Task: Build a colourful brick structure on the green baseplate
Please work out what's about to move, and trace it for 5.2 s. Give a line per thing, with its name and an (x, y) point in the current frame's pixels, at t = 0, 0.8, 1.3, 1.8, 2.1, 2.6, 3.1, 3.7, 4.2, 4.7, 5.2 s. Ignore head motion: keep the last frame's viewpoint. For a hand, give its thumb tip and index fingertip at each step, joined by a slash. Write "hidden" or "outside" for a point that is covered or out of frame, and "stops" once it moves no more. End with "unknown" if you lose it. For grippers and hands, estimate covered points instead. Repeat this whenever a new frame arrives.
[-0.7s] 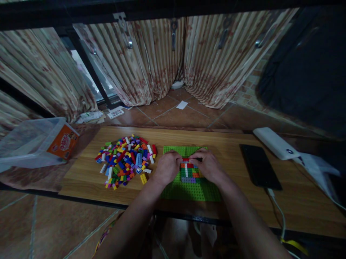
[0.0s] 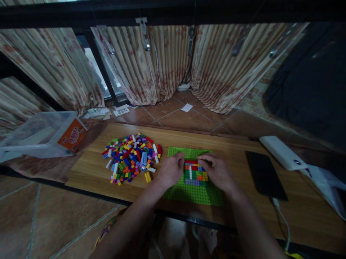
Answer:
left hand: (183, 159)/(186, 155) (179, 157)/(184, 153) (143, 151)/(148, 153) (147, 156)/(153, 150) (151, 155)/(153, 151) (155, 148)/(155, 152) (190, 165)/(187, 172) (181, 159)/(179, 167) (184, 162)/(186, 165) stops
right hand: (200, 160)/(196, 160) (195, 159)/(195, 160) (202, 156)/(200, 156) (201, 157)/(200, 158) (201, 157)/(200, 157) (204, 155)/(201, 155) (193, 167)/(188, 158) (190, 167)/(189, 159) (190, 167)/(190, 155) (189, 166)/(188, 157) (189, 166)/(188, 161)

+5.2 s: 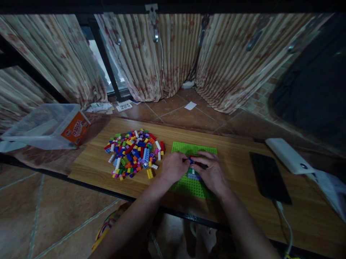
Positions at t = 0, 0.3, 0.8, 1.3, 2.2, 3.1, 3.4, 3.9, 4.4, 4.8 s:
long light blue brick: (146, 155) (146, 155) (146, 155) (146, 155) (146, 155) (146, 155) (151, 154) (161, 153) (173, 152) (203, 158)
left hand: (188, 161)/(189, 164) (187, 161)/(189, 165) (185, 158)/(187, 166) (192, 158)/(191, 157) (194, 163)/(191, 159) (190, 161)/(189, 157) (153, 150)/(151, 151) (146, 154)/(144, 153) (175, 150)/(175, 145) (201, 156)/(200, 155)
right hand: (192, 164)/(190, 159) (192, 165)/(190, 160) (208, 158)/(207, 147) (205, 157)/(200, 152) (201, 159)/(197, 156) (199, 161)/(196, 156) (197, 160)/(197, 155) (205, 156)/(205, 151) (211, 152)/(207, 149) (203, 159)/(199, 156)

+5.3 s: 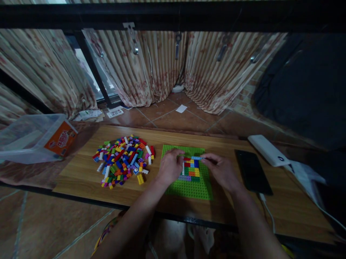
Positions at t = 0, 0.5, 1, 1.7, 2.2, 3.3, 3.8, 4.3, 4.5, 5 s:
long light blue brick: (196, 158) (193, 159) (191, 161) (192, 161) (193, 162) hidden (190, 164) stops
long yellow brick: (141, 179) (141, 179) (141, 179) (141, 179) (141, 179) (141, 179) (141, 179) (140, 181) (146, 174) (147, 173)
left hand: (182, 157)/(186, 155) (181, 160)/(188, 154) (183, 162)/(188, 157) (187, 159)/(190, 160) (187, 159)/(190, 161) (149, 137)/(152, 133) (122, 136)/(125, 132) (121, 138)/(122, 134) stops
right hand: (203, 160)/(200, 159) (198, 161)/(196, 159) (196, 163)/(195, 162) (196, 162)/(195, 162) (196, 162)/(196, 163) (184, 161)/(181, 162) (142, 186)/(141, 181) (142, 184)/(141, 179) (148, 177)/(147, 174) (155, 168)/(150, 164)

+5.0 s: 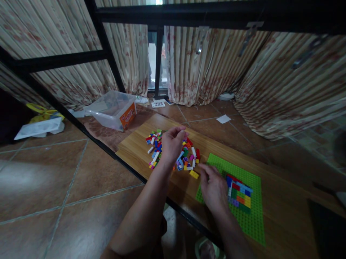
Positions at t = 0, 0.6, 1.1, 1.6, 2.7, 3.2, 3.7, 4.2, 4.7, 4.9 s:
white brick: (193, 169) (194, 166) (194, 166) (195, 168) (247, 183) (244, 182) (248, 184) stops
left hand: (185, 132)/(187, 130) (189, 133)/(189, 131) (195, 137)/(194, 135) (197, 139)/(197, 138) (211, 156)/(214, 155) (226, 175)/(230, 171) (244, 197)/(248, 184) (243, 197)/(247, 184) (246, 198)/(247, 184) (247, 200)/(247, 184)
right hand: (202, 171)/(196, 165) (195, 167)/(189, 163) (194, 165)/(192, 166) (195, 170)/(193, 169) (251, 182)/(242, 184) (248, 182)/(240, 183) (255, 181)/(246, 184) (254, 185)/(246, 184) (253, 185)/(247, 186) (253, 185)/(248, 186)

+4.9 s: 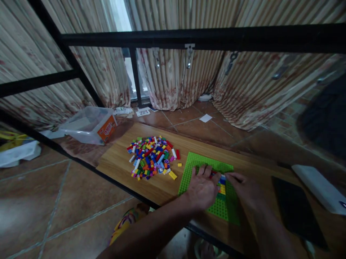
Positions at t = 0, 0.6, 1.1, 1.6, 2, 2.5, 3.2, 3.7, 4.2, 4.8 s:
white brick: (223, 176) (221, 176) (222, 174) (220, 170) (221, 170) (221, 170) (221, 170) (221, 170) (221, 170) hidden
long yellow brick: (172, 175) (172, 175) (172, 175) (172, 175) (172, 175) (172, 175) (172, 175) (172, 175) (179, 171) (210, 170)
dark green brick: hidden hidden hidden hidden hidden hidden (207, 172) (178, 147) (174, 148) (174, 149)
left hand: (221, 189)/(220, 175) (210, 175)/(210, 168) (181, 156)/(182, 156) (164, 158)/(168, 152) (167, 156)/(167, 153) (167, 157)/(167, 151) (207, 170)/(208, 168) (179, 145)/(178, 142) (175, 145)/(175, 143) (175, 145)/(176, 144)
right hand: (227, 174)/(224, 176) (220, 178)/(218, 176) (219, 176)/(219, 173) (222, 171)/(219, 168) (225, 170)/(221, 168) (226, 170)/(222, 168) (207, 177)/(206, 165) (184, 180)/(182, 174) (180, 174)/(177, 165) (211, 171)/(210, 167)

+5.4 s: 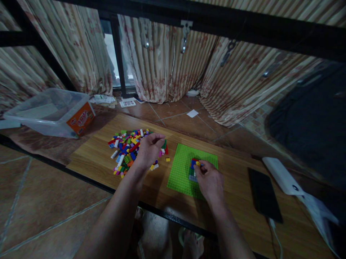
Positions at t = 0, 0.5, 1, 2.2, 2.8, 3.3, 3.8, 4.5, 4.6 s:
right hand: (197, 165)/(197, 163) (196, 165)/(197, 163) (197, 171)/(197, 163) (199, 168)/(198, 161) (198, 168)/(196, 163) (196, 168)/(196, 163) (195, 167)/(194, 163) (199, 162)/(198, 160) (198, 162)/(198, 160)

